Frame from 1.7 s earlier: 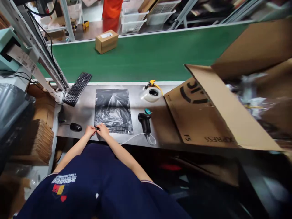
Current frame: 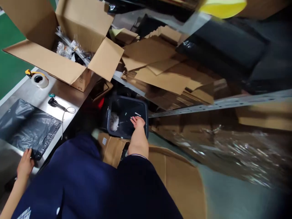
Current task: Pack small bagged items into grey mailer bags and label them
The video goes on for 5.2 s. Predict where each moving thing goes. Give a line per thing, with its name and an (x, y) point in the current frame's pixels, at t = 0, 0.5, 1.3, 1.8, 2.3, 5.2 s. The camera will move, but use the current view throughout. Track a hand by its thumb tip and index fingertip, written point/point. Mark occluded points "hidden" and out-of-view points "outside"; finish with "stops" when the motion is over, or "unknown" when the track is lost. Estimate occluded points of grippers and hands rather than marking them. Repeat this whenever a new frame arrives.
dark grey mailer bag: (28, 127) (31, 134) (40, 139) (39, 140) (37, 137) (13, 139)
left hand: (31, 159)/(30, 150) (41, 167)/(35, 156) (43, 177)/(40, 163) (42, 177)/(42, 166) (18, 159)/(24, 160) outside
right hand: (134, 117)/(135, 116) (115, 113)/(116, 109) (77, 131)/(69, 124) (72, 137)/(59, 140) unknown

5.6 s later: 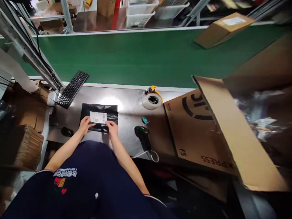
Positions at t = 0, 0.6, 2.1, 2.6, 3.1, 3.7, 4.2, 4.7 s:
dark grey mailer bag: (99, 117) (99, 116) (101, 116) (104, 114) stops
left hand: (91, 117)/(90, 120) (97, 122)/(98, 116) (94, 122)/(94, 122) (97, 121)/(98, 119) (97, 121)/(97, 118) (98, 118)/(97, 116) stops
right hand: (106, 121)/(106, 122) (103, 125)/(106, 119) (99, 126)/(98, 121) (102, 121)/(100, 118) (100, 119)/(100, 120) (100, 117)/(100, 118) stops

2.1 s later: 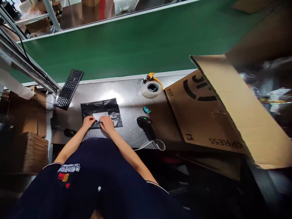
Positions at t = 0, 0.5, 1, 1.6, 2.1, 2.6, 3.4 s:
left hand: (95, 120)/(95, 120) (97, 118)/(99, 117) (98, 118)/(97, 116) (98, 115)/(98, 113) (98, 115)/(98, 114) (99, 115)/(98, 115) (95, 118)/(98, 117)
right hand: (101, 123)/(99, 118) (103, 118)/(100, 115) (101, 116)/(101, 117) (101, 114)/(101, 115) (100, 114)/(99, 115) (101, 113)/(100, 114) (98, 120)/(98, 120)

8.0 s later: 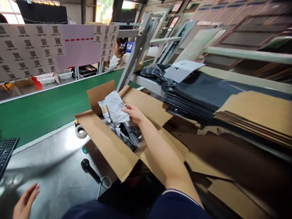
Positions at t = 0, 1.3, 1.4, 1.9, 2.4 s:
small item in silvery plastic bag: (114, 108) (4, 200) (10, 203) (14, 189) (13, 191)
left hand: (39, 182)/(40, 178) (10, 190)/(19, 189) (14, 192)/(25, 198) (5, 199)/(7, 199) (1, 192)/outside
right hand: (118, 110)/(119, 109) (30, 188)/(43, 162) (6, 203)/(19, 168) (19, 173)/(30, 169) (16, 187)/(24, 181)

